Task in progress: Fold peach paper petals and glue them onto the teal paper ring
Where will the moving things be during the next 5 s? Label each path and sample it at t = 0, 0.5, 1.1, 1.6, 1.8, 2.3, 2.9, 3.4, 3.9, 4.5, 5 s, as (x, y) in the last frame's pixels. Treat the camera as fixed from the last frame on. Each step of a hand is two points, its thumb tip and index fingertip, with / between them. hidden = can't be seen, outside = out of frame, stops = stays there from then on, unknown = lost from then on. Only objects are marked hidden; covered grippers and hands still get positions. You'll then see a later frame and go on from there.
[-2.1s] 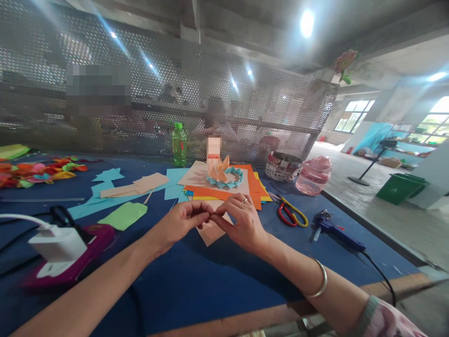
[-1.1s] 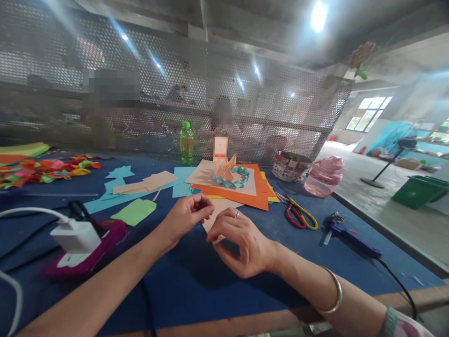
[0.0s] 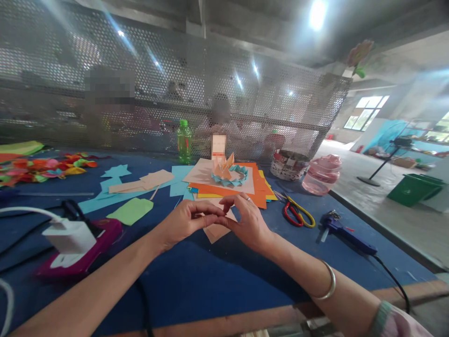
left hand: (221, 218)/(227, 217) (218, 208)/(214, 212) (208, 207)/(209, 208) (206, 206)/(207, 203) (203, 193)/(198, 193) (205, 202)/(202, 195) (213, 205)/(213, 201) (208, 205)/(212, 197) (200, 201)/(202, 197) (212, 195)/(223, 199) (216, 205)/(218, 200)
right hand: (215, 219)/(222, 206) (222, 210)/(222, 209) (217, 234)/(214, 220) (230, 218)/(218, 216) (234, 209)/(224, 208) (236, 197)/(234, 188) (224, 202)/(224, 205) (229, 205)/(227, 207) (234, 210)/(231, 190) (227, 199)/(229, 203) (227, 199)/(230, 189)

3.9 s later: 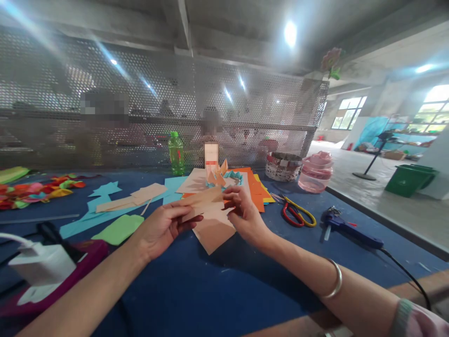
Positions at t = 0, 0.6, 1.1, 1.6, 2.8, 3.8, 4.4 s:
peach paper square: (206, 203) (211, 209) (208, 213) (209, 214) (207, 218) (208, 216) (197, 210)
left hand: (193, 211)/(195, 205) (204, 202)/(216, 205) (209, 212)/(211, 207) (208, 214)/(211, 208) (215, 227)/(212, 219) (213, 224)/(210, 215) (204, 215)/(199, 209)
right hand: (229, 216)/(225, 195) (221, 205)/(224, 210) (220, 205)/(224, 195) (221, 205)/(226, 218) (218, 212)/(225, 221) (208, 223)/(210, 225) (220, 206)/(226, 212)

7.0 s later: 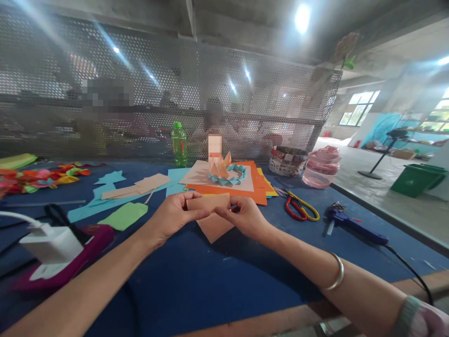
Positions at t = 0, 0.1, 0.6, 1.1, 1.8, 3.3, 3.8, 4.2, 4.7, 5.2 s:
left hand: (213, 212)/(207, 204) (212, 211)/(206, 202) (210, 205)/(203, 198) (208, 205)/(201, 197) (200, 186)/(205, 197) (213, 219)/(212, 214) (213, 218)/(214, 210) (217, 222)/(219, 212) (219, 223)/(221, 209) (218, 221)/(217, 212)
right hand: (215, 208)/(224, 217) (216, 206)/(227, 215) (221, 201)/(229, 209) (227, 191)/(229, 189) (226, 202)/(224, 188) (216, 223)/(207, 227) (212, 218)/(212, 217) (216, 211)/(218, 215) (220, 210)/(222, 215) (219, 209)/(221, 216)

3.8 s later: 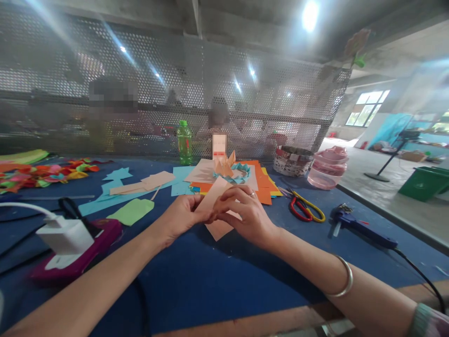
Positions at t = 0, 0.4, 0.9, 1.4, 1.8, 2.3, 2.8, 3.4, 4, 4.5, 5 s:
left hand: (218, 215)/(219, 208) (223, 219)/(224, 210) (224, 220)/(227, 207) (223, 219)/(222, 210) (225, 217)/(223, 208) (224, 216)/(222, 207) (222, 213)/(220, 205) (223, 212)/(220, 204) (223, 212)/(219, 215) (222, 212)/(216, 216) (222, 213)/(214, 215)
right hand: (218, 215)/(217, 214) (222, 209)/(223, 213) (225, 208)/(227, 213) (224, 206)/(226, 214) (223, 208)/(226, 214) (222, 208)/(226, 214) (218, 207)/(221, 209) (217, 211)/(218, 211) (219, 209)/(220, 207) (220, 209)/(218, 208) (223, 204)/(223, 209)

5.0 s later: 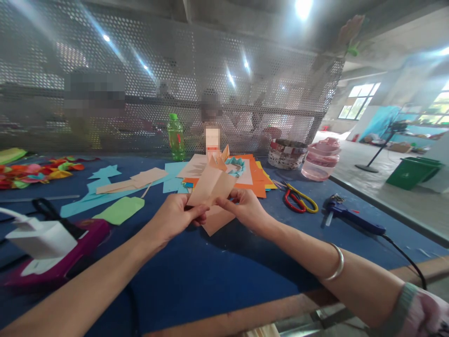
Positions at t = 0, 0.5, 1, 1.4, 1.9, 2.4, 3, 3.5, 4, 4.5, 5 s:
left hand: (214, 208)/(206, 211) (214, 204)/(207, 212) (216, 208)/(211, 215) (216, 207)/(210, 216) (215, 205)/(209, 214) (200, 198)/(205, 171) (213, 202)/(212, 203) (211, 202)/(206, 201) (212, 200)/(207, 202) (212, 201)/(206, 204) (211, 202)/(205, 205)
right hand: (216, 199)/(216, 205) (216, 194)/(222, 202) (212, 200)/(215, 205) (211, 203)/(210, 206) (214, 197)/(214, 203) (220, 197)/(223, 199) (214, 201)/(221, 199) (210, 207)/(222, 203) (210, 206)/(221, 205) (208, 210)/(216, 204) (207, 213)/(214, 205)

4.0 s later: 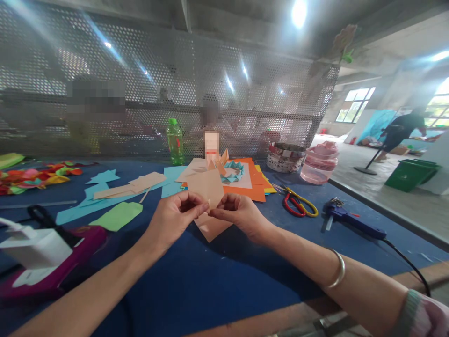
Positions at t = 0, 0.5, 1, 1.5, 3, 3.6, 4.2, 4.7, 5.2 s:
left hand: (211, 205)/(206, 207) (211, 206)/(205, 209) (210, 207)/(204, 210) (210, 207)/(202, 212) (211, 208)/(201, 187) (211, 206)/(209, 209) (208, 202)/(210, 207) stops
right hand: (209, 212)/(220, 210) (207, 215)/(215, 209) (206, 219)/(213, 210) (206, 221)/(212, 206) (205, 221)/(211, 226) (208, 216)/(212, 221) (206, 216)/(209, 221) (204, 221)/(209, 224) (204, 223)/(209, 228)

